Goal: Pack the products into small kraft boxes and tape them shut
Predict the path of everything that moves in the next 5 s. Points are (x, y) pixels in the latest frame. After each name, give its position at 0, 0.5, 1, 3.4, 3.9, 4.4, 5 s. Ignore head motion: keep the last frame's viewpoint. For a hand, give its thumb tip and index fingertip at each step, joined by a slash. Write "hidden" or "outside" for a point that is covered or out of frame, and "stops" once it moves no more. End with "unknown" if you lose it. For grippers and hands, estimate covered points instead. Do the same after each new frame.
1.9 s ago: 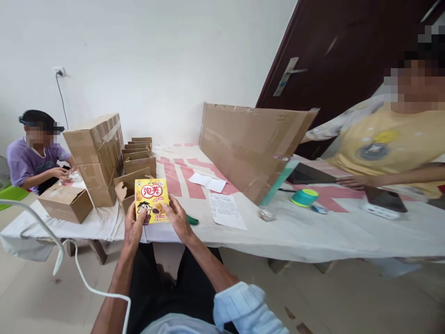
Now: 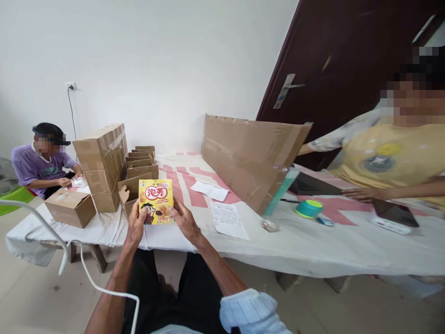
yellow snack box: (156, 201) (191, 205) (199, 203) hidden hidden hidden hidden
open small kraft box: (131, 193) (131, 193) hidden (149, 179) (146, 175) (144, 178) (144, 178)
green utility knife: (190, 223) (190, 223) (190, 223) (186, 209) (187, 208) (189, 204) (189, 211)
left hand: (147, 205)/(146, 199) (131, 211)/(117, 197) unknown
right hand: (167, 206)/(164, 194) (199, 214)/(198, 209) (205, 213)/(208, 207) (189, 227)/(187, 223) (189, 225)/(187, 224) (193, 221)/(191, 219) (193, 220)/(192, 219)

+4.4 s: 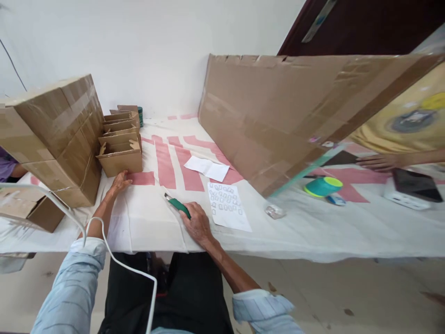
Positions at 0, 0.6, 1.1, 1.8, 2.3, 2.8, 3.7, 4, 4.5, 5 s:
taped small kraft box: (33, 208) (33, 208) (33, 208) (38, 211) (66, 222) (89, 219) (145, 223) (155, 226) (158, 227) (147, 220)
green utility knife: (178, 205) (179, 206) (178, 211) (178, 209) (179, 209) (178, 207) (185, 209) (184, 215) (181, 230) (175, 259)
left hand: (132, 181)/(130, 173) (127, 204)/(127, 196) (111, 229)/(110, 222) (40, 220)/(35, 213) (68, 233)/(59, 220) (50, 232)/(52, 234) (119, 256)/(105, 212) (133, 264)/(112, 215) (134, 270)/(117, 225) (134, 259)/(114, 220)
right hand: (182, 211)/(180, 208) (182, 209)/(181, 207) (183, 212)/(183, 208) (182, 211)/(183, 208) (182, 211)/(183, 207) (182, 211)/(182, 207) (185, 212)/(184, 207) (188, 217)/(187, 213) (190, 219)/(190, 218) (141, 218)/(135, 213)

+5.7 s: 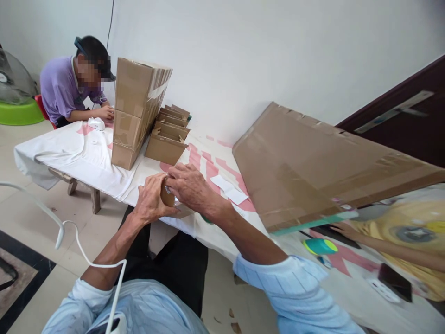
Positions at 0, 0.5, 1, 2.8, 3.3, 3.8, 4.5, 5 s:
taped small kraft box: (174, 196) (174, 196) (181, 190) (160, 183) (161, 183) (162, 186) (165, 190) (165, 192)
green utility knife: (207, 219) (207, 219) (207, 219) (207, 219) (207, 219) (207, 219) (207, 219) (206, 197)
small white sticker: (168, 190) (176, 183) (187, 173) hidden hidden hidden hidden hidden
left hand: (180, 211)/(172, 177) (178, 209)/(171, 176) (174, 208)/(168, 175) (148, 192)/(137, 168) (149, 195)/(137, 168) unknown
right hand: (170, 185)/(168, 187) (171, 185)/(167, 187) (190, 170)/(189, 175) (233, 216)/(229, 215) (232, 216)/(231, 212) (232, 216)/(228, 217) (221, 208)/(218, 209) (199, 204)/(198, 203)

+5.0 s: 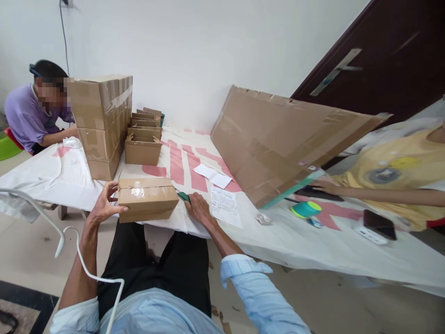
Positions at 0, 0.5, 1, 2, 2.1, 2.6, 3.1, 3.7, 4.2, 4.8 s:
green utility knife: (184, 196) (175, 183) (153, 194) (154, 190) (163, 188) (189, 190) hidden hidden hidden (189, 208)
left hand: (128, 209)/(118, 186) (130, 214)/(122, 189) (133, 220)/(124, 192) (133, 217)/(124, 190) (133, 217)/(123, 190) (129, 213)/(125, 188) (130, 212)/(123, 179) (134, 210)/(132, 191) (134, 211)/(132, 192) (135, 210)/(132, 187)
right hand: (188, 201)/(187, 200) (176, 187)/(170, 184) (156, 195)/(149, 195) (152, 190)/(161, 195) (162, 190)/(169, 192) (191, 194)/(188, 189) (172, 185)/(167, 185) (162, 186)/(157, 182) (138, 187)/(136, 190) (145, 184)/(142, 189)

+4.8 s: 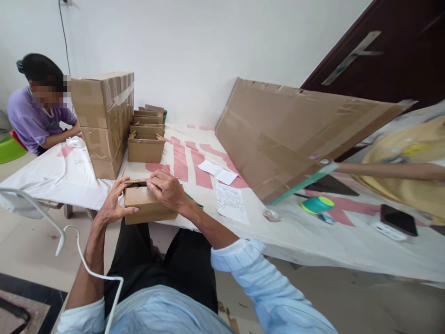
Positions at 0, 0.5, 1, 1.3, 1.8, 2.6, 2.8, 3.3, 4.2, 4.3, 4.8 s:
taped small kraft box: (149, 202) (152, 197) (155, 197) (152, 197) (154, 196) (154, 198) (153, 198) (154, 197) (165, 197) stops
pink wet wipes pack: hidden (151, 198) (151, 198) (151, 198) (151, 198) (148, 198) (148, 198) (148, 197) (171, 168) (169, 166) (149, 138)
left hand: (139, 208)/(135, 184) (130, 206)/(131, 178) (133, 216)/(128, 176) (138, 216)/(128, 177) (138, 216)/(126, 176) (138, 214)/(129, 178) (138, 216)/(130, 179) (137, 215)/(129, 179) (137, 191)/(126, 161) (148, 190)/(133, 148) (136, 142)/(119, 123)
right hand: (148, 182)/(146, 187) (165, 206)/(161, 205) (166, 221)/(159, 220) (171, 199)/(163, 197) (182, 181)/(176, 179) (158, 202)/(152, 197) (156, 201)/(146, 196) (154, 207)/(143, 194) (178, 167)/(170, 147) (176, 164)/(169, 143) (167, 142)/(160, 137)

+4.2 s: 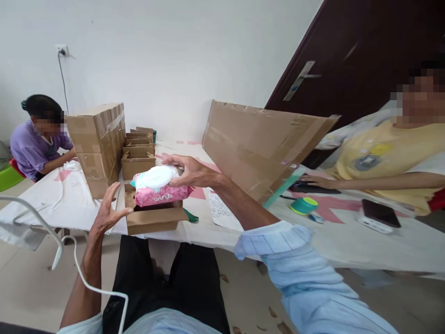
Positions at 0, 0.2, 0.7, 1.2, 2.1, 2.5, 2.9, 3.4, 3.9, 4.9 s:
taped small kraft box: (156, 213) (156, 213) (156, 213) (156, 213) (156, 213) (156, 213) (155, 210) (158, 214) (161, 223) (162, 217)
pink wet wipes pack: (161, 186) (158, 184) (140, 160) (141, 176) (150, 144) (145, 149) (132, 156) (144, 177) stops
left hand: (133, 209)/(122, 181) (143, 207)/(127, 169) (129, 164)/(114, 149) (134, 172)/(131, 169) (123, 138)/(122, 126) (136, 158)/(123, 132) (127, 162)/(111, 143) (140, 182)/(130, 167) (141, 180)/(133, 169) (139, 184)/(129, 174)
right hand: (168, 184)/(160, 166) (166, 181)/(159, 163) (156, 163)/(150, 158) (150, 173)/(147, 179) (166, 145)/(157, 138) (164, 168)/(165, 150) (174, 197)/(174, 196) (182, 204)/(182, 207) (186, 207)/(184, 210) (184, 203)/(181, 210)

